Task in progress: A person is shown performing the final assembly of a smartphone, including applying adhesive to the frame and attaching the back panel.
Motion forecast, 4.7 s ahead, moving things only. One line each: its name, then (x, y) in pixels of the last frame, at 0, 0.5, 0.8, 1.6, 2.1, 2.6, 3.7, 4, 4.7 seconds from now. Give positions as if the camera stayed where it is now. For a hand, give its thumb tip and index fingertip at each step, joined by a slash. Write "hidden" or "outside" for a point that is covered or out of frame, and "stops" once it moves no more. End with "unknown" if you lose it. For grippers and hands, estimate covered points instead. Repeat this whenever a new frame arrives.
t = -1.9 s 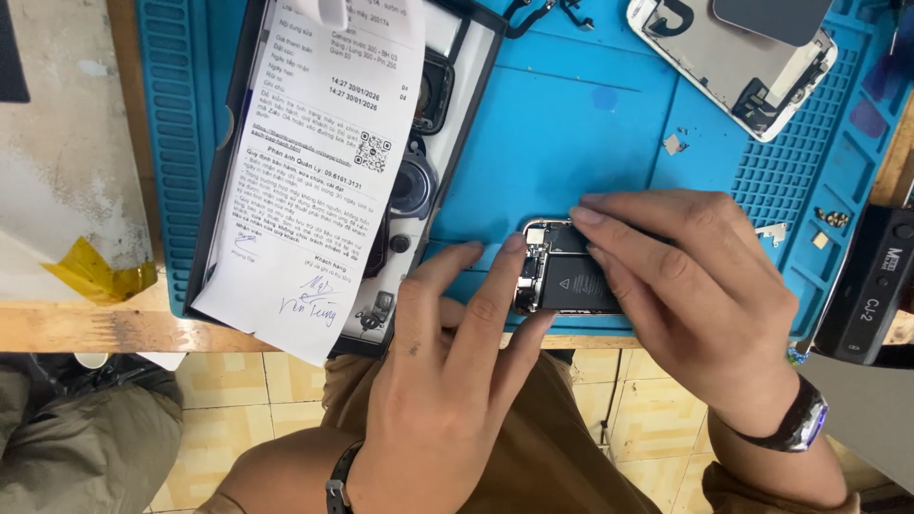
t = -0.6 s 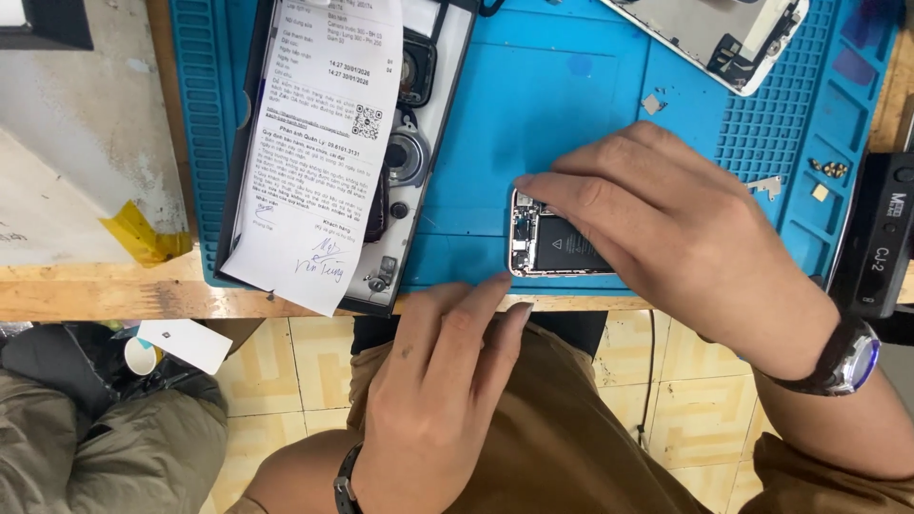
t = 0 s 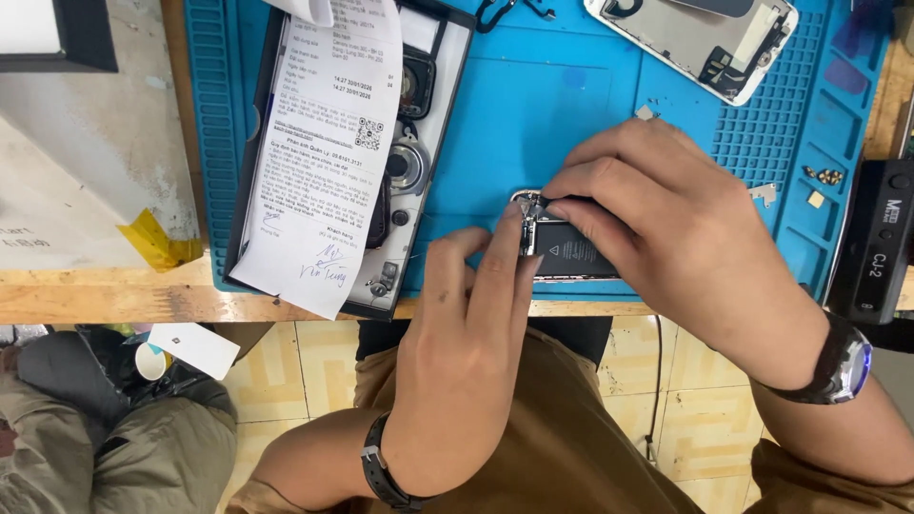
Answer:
opened smartphone body with black battery: (591, 240) (594, 236) (590, 229) (593, 231) (603, 229) (602, 230) (592, 220) stops
left hand: (533, 266)/(519, 210) (531, 253)/(517, 201) (519, 260)/(509, 200) (483, 257)/(504, 204) (489, 257)/(515, 208) (482, 258)/(517, 201) (510, 269)/(522, 223) (515, 273)/(530, 228) (511, 278)/(522, 226)
right hand: (555, 206)/(554, 190) (556, 216)/(559, 202) (550, 216)/(557, 210) (533, 218)/(547, 212) (553, 235)/(556, 228) (559, 276)/(551, 219) (551, 265)/(548, 215) (566, 272)/(551, 222) (566, 246)/(543, 220)

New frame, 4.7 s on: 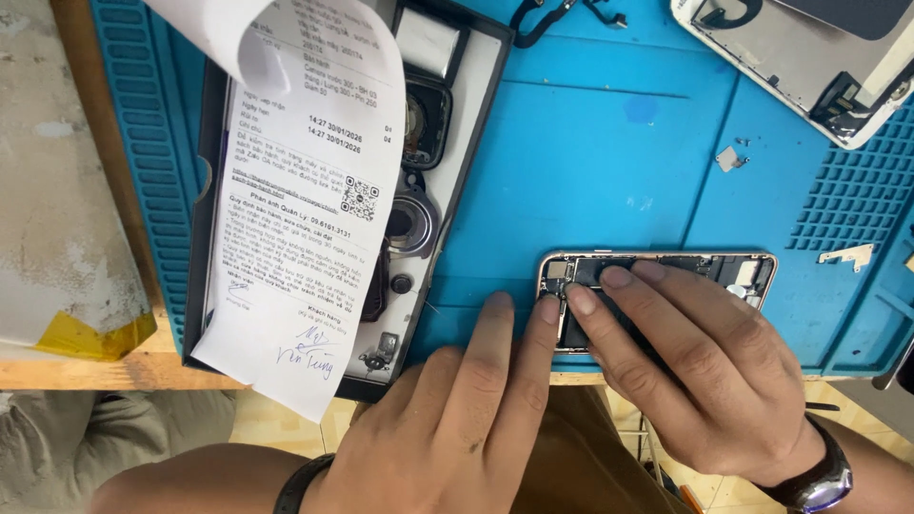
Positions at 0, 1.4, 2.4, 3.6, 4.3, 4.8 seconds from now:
opened smartphone body with black battery: (653, 304) outside outside (829, 458) (707, 400) (707, 400)
left hand: (535, 368)/(554, 302) outside/(610, 419) outside outside/(609, 456) unknown
right hand: (605, 323)/(579, 290) (614, 457)/(726, 377) (571, 491)/(748, 476) (688, 424)/(860, 359) (770, 187)/(802, 178) (755, 193)/(789, 188)

